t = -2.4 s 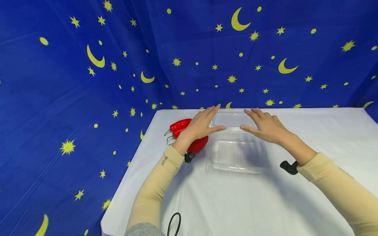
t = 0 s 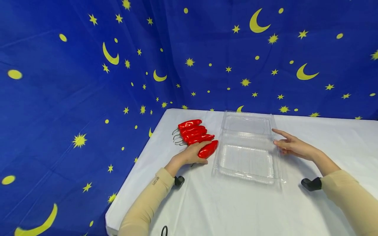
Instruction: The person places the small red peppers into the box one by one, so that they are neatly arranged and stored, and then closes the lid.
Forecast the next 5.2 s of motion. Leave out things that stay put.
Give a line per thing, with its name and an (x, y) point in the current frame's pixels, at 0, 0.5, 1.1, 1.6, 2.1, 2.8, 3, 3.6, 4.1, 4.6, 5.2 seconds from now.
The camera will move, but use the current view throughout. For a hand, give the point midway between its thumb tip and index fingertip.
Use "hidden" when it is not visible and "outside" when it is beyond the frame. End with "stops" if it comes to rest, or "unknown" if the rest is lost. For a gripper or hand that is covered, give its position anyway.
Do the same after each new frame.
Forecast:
red pepper: (208, 149) (204, 139) (235, 131) (255, 152) (254, 162) (254, 169) stops
left hand: (208, 152) (204, 141) (231, 134) (251, 155) (249, 163) (248, 168) (249, 156) (214, 117) (202, 127) (202, 136) (202, 142)

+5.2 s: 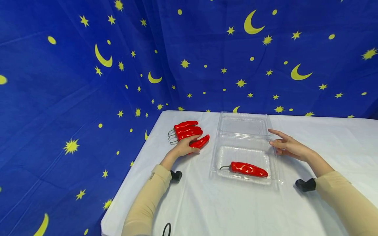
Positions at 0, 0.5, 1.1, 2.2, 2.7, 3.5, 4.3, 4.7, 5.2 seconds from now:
red pepper: (199, 143) (198, 135) (216, 121) (249, 163) (249, 166) (246, 170) stops
left hand: (199, 143) (198, 136) (218, 121) (250, 165) (249, 168) (246, 151) (202, 106) (194, 117) (193, 133)

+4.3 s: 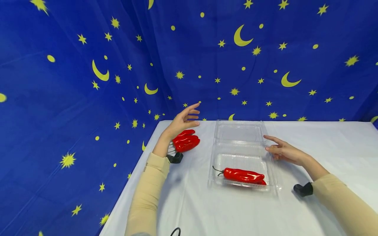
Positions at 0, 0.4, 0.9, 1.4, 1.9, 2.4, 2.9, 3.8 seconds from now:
red pepper: (188, 145) (188, 145) (188, 145) (189, 149) (189, 139) (197, 123) (216, 123) (244, 154)
left hand: (197, 114) (190, 125) (190, 141) (191, 148) (191, 139) (198, 123) (218, 124) (245, 156)

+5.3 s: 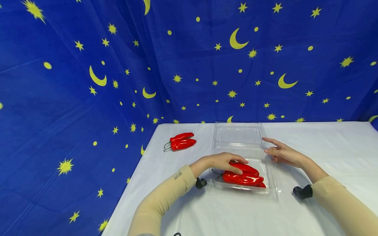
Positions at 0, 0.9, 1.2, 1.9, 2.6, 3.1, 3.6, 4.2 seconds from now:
red pepper: (183, 144) (183, 144) (183, 144) (183, 144) (183, 144) (183, 144) (185, 143) (185, 132)
left hand: (244, 169) (233, 144) (218, 128) (192, 123) (185, 133) (187, 141) (187, 144) (187, 133)

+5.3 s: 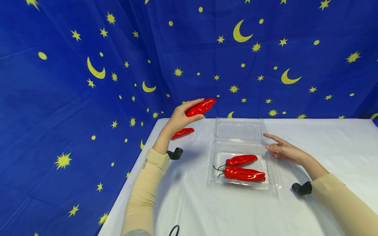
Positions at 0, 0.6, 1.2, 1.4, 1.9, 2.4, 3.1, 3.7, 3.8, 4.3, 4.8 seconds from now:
red pepper: (200, 108) (228, 118) (248, 137) (250, 142) (251, 152) (249, 161) (246, 165) stops
left hand: (202, 108) (230, 119) (250, 139) (252, 144) (253, 154) (252, 164) (249, 166) (247, 165) (248, 163) (232, 130) (201, 106)

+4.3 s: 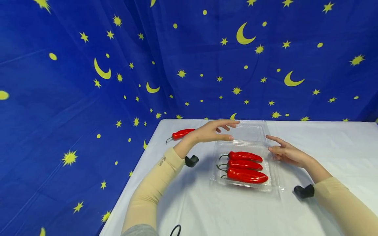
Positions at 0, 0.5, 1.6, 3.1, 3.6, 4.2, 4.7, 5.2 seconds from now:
red pepper: (183, 134) (183, 134) (183, 134) (189, 118) (197, 103) (213, 101) (231, 111) (253, 136)
left hand: (235, 131) (203, 107) (185, 123) (189, 117) (195, 103) (210, 103) (229, 113) (251, 137)

